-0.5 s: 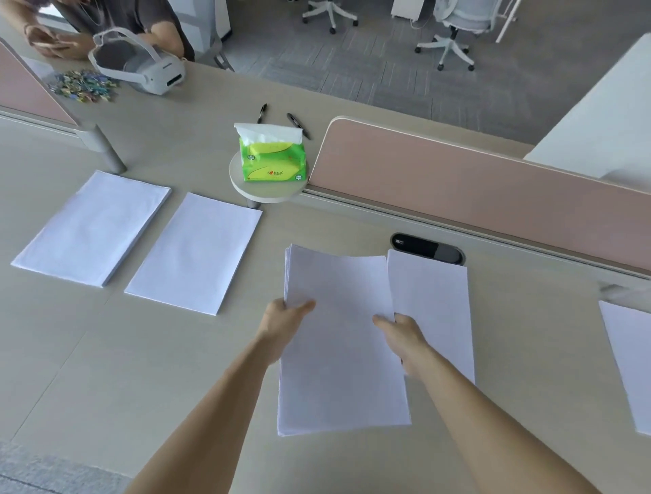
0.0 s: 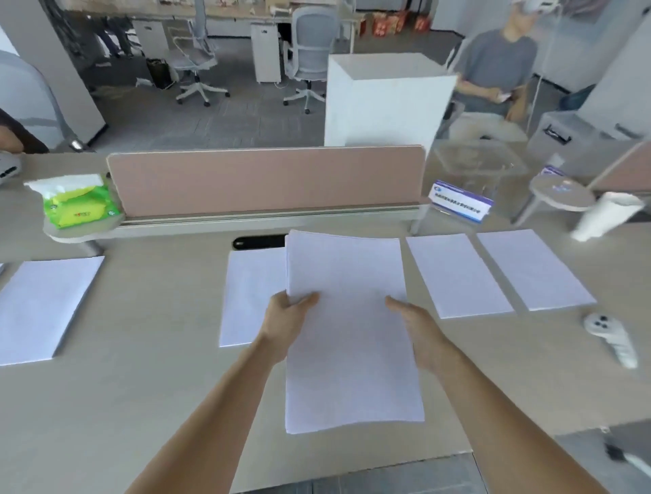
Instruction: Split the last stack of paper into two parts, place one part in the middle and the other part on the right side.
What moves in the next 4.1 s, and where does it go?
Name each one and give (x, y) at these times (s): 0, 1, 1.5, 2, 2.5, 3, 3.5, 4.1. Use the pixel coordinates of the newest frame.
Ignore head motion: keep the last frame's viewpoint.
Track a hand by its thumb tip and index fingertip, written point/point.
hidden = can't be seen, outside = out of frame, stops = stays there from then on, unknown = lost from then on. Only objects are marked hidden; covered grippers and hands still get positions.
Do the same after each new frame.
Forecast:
stack of white paper: (351, 331) outside outside outside outside outside outside outside
left hand: (316, 299)/(321, 300) outside outside outside outside outside outside outside
right hand: (378, 299)/(375, 304) outside outside outside outside outside outside outside

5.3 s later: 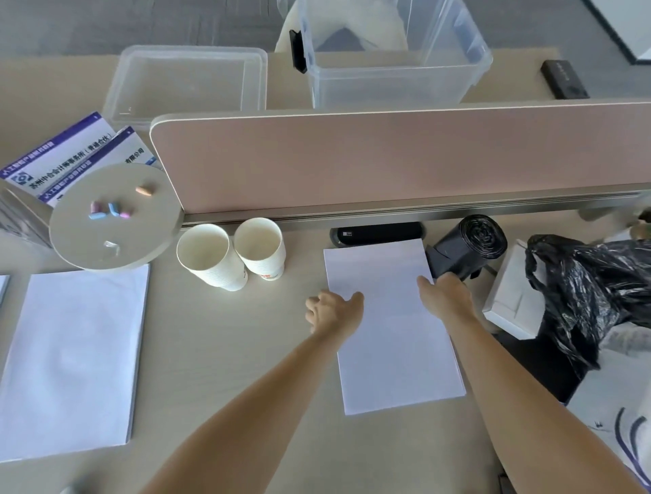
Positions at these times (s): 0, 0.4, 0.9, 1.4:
left hand: (353, 295)/(334, 304) (349, 294)/(334, 304) (350, 327)/(350, 340) (350, 343)/(353, 356)
right hand: (423, 280)/(435, 290) (424, 284)/(435, 293) (437, 311)/(448, 334) (441, 332)/(450, 350)

